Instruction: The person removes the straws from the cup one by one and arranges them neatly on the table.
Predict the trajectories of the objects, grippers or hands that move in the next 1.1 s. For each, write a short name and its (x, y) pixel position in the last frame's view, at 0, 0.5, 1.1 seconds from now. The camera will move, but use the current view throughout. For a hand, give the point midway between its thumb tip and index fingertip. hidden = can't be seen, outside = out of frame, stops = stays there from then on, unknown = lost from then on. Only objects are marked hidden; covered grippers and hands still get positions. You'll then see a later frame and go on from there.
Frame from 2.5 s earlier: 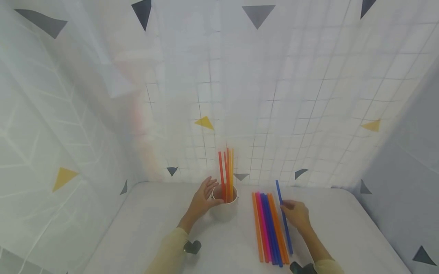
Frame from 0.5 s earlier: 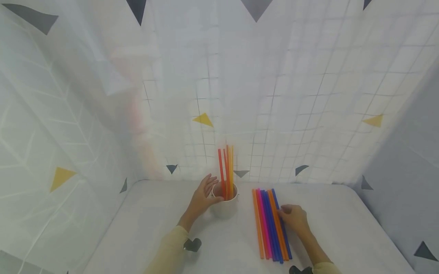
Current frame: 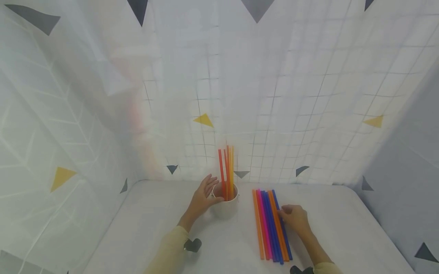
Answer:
right hand: (286, 210) (276, 196) (245, 182)

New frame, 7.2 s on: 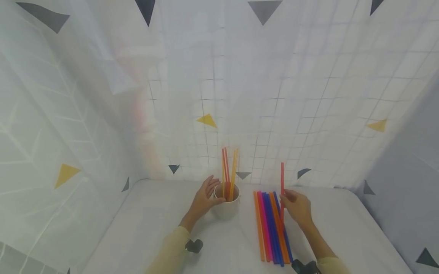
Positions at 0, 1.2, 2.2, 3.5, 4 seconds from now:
thick red straw: (283, 198) (288, 222) (286, 225) (285, 219) (285, 219)
right hand: (287, 192) (291, 216) (291, 217) (238, 189) (234, 188)

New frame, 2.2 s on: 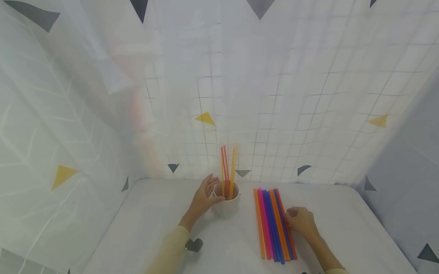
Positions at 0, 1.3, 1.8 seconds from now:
right hand: (291, 215) (237, 187) (234, 186)

